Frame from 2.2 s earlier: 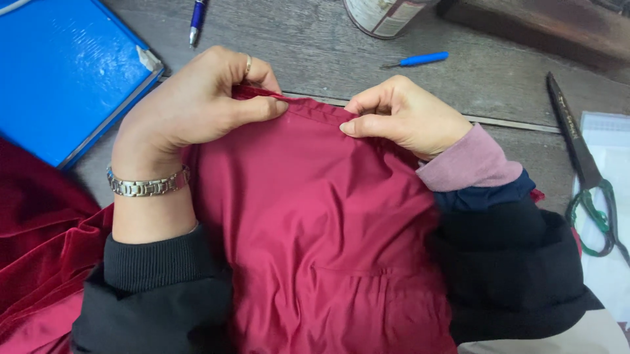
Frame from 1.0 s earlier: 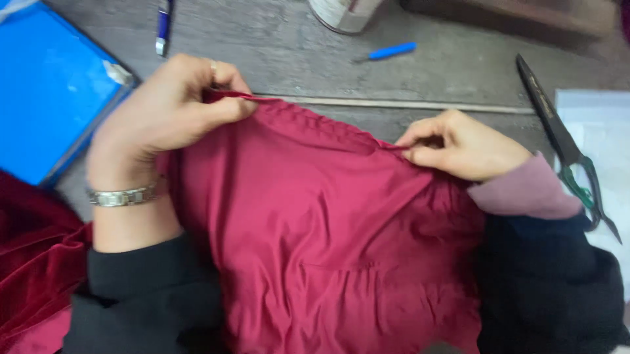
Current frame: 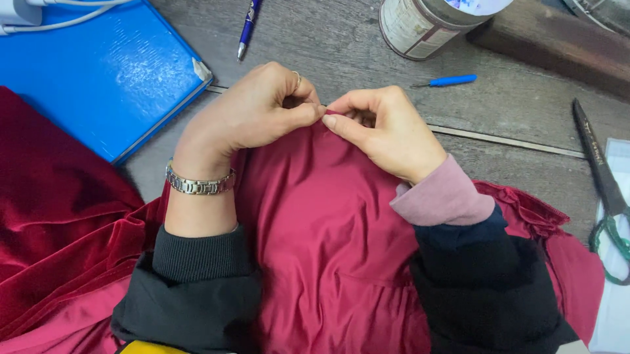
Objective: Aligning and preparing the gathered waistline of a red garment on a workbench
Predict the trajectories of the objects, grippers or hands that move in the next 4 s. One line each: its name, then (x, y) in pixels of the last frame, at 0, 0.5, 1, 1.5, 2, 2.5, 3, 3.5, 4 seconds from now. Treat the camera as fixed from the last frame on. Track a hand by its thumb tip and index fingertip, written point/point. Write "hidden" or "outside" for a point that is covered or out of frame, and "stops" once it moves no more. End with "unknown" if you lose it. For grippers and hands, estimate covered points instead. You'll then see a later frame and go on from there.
red satin and velvet garment: (323, 241) (330, 240) (337, 236) (343, 235) (346, 233) (349, 234) (346, 233) stops
left hand: (314, 114)/(311, 128) (317, 115)/(314, 124) (320, 107)/(318, 121) (318, 106)/(314, 119) (314, 105)/(311, 116) (308, 100)/(314, 110) (304, 100)/(309, 112) stops
right hand: (325, 120)/(320, 123) (344, 123)/(343, 134) (372, 130)/(368, 132) (397, 139)/(390, 141) (429, 153)/(418, 157) (427, 152)/(410, 145) (429, 153)/(416, 149) (421, 158)/(409, 151) (434, 153)/(419, 154)

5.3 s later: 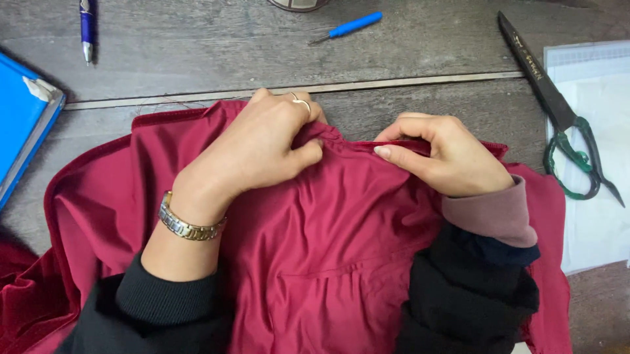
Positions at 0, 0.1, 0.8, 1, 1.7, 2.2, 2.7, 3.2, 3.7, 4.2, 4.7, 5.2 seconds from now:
red satin and velvet garment: (281, 242) (283, 243) (285, 245) (283, 245) (287, 245) (286, 248) (281, 248) (277, 245) (271, 242) (277, 239) (271, 249) (266, 245)
left hand: (316, 146)/(311, 142) (327, 152)/(324, 142) (334, 149)/(338, 144) (340, 147)/(338, 148) (343, 143)/(343, 124) (343, 141)/(341, 143) (296, 133)/(303, 135) (231, 119)/(244, 126) (210, 110)/(224, 113) (234, 116)/(224, 105) (217, 92)/(181, 115) (210, 112)/(212, 119)
right hand: (378, 151)/(373, 151) (378, 150)/(374, 153) (394, 120)/(373, 121) (358, 159)/(351, 142) (369, 142)/(366, 146) (372, 146)/(368, 147) (375, 143)/(373, 144) (380, 139)/(377, 145) (378, 136)/(375, 142) (377, 133)/(374, 139) (366, 119)/(354, 114) (251, 113)/(240, 97)

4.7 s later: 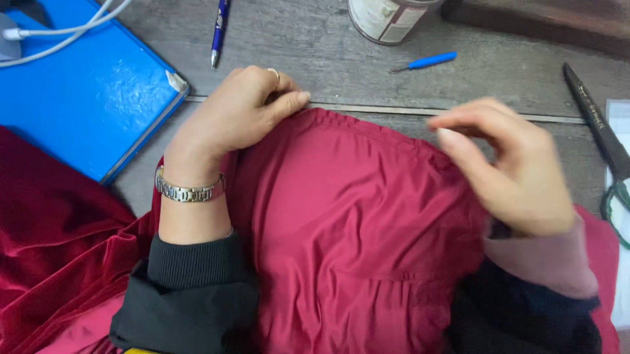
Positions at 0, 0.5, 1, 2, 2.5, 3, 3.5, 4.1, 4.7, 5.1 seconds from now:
left hand: (307, 98)/(274, 113) (298, 113)/(296, 120) (297, 109)/(290, 119) (296, 106)/(288, 118) (291, 108)/(288, 118) (293, 105)/(287, 116) (294, 102)/(289, 117) (406, 140)/(407, 128) (418, 150)/(405, 148) (397, 140)/(388, 142)
right hand: (444, 134)/(431, 129) (333, 118)/(324, 104) (334, 119)/(336, 125) (318, 116)/(317, 117) (353, 120)/(353, 126) (423, 141)/(413, 148) (415, 146)/(406, 145) (446, 160)/(441, 160) (438, 155)/(435, 157) (444, 152)/(440, 156)

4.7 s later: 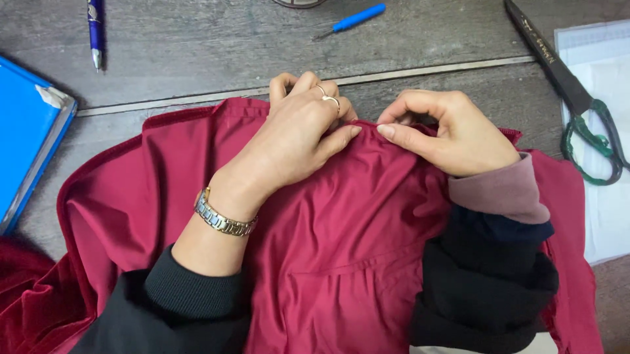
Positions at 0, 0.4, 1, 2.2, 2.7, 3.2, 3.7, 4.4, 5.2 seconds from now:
red satin and velvet garment: (290, 240) (289, 239) (292, 239) (293, 235) (292, 234) (291, 228) (288, 249) (281, 248) (291, 246)
left hand: (358, 130)/(345, 129) (334, 123)/(327, 126) (349, 121)/(338, 129) (267, 95)/(258, 78) (224, 118)/(202, 97) (221, 115)/(207, 109) (196, 139)/(176, 136) (192, 150)/(189, 133) (210, 203)/(222, 157)
right hand: (381, 131)/(379, 133) (386, 127)/(384, 131) (361, 126)/(359, 128) (405, 131)/(397, 132) (400, 129)/(399, 134) (370, 176)/(381, 140) (354, 232)/(369, 156) (363, 202)/(371, 166) (394, 177)/(381, 169)

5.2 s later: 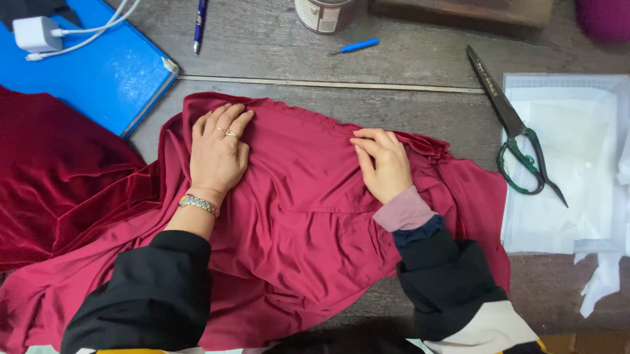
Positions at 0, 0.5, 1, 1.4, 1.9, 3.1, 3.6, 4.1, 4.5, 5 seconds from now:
left hand: (239, 143)/(252, 115) (237, 141)/(246, 108) (239, 138)/(248, 106) (238, 125)/(247, 97) (239, 111)/(245, 97) (279, 101)/(284, 93) (335, 128)/(333, 124) (334, 126)/(331, 125) (334, 128)/(330, 125) (347, 140)/(342, 132)
right hand: (358, 148)/(351, 141) (364, 147)/(356, 142) (375, 124)/(368, 120) (343, 103)/(337, 99) (365, 120)/(363, 111) (364, 130)/(364, 124) (365, 127)/(363, 123) (362, 116)/(360, 129) (356, 130)/(357, 131) (360, 135)/(356, 134)

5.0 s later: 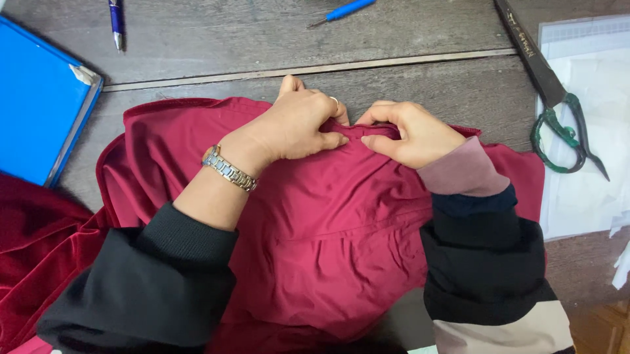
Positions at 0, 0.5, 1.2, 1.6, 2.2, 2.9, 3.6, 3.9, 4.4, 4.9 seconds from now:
left hand: (346, 145)/(337, 132) (339, 140)/(326, 135) (320, 130)/(302, 129) (327, 134)/(326, 125) (310, 128)/(304, 123) (234, 110)/(245, 110) (331, 129)/(339, 110) (347, 132)/(341, 126) (331, 126)/(325, 122) (303, 120)/(300, 117)
right hand: (366, 143)/(360, 140) (357, 140)/(355, 136) (358, 137)/(357, 137) (359, 139)/(359, 138) (358, 141)/(356, 138) (356, 135)/(362, 139) (361, 126)/(355, 135) (361, 133)/(357, 136) stops

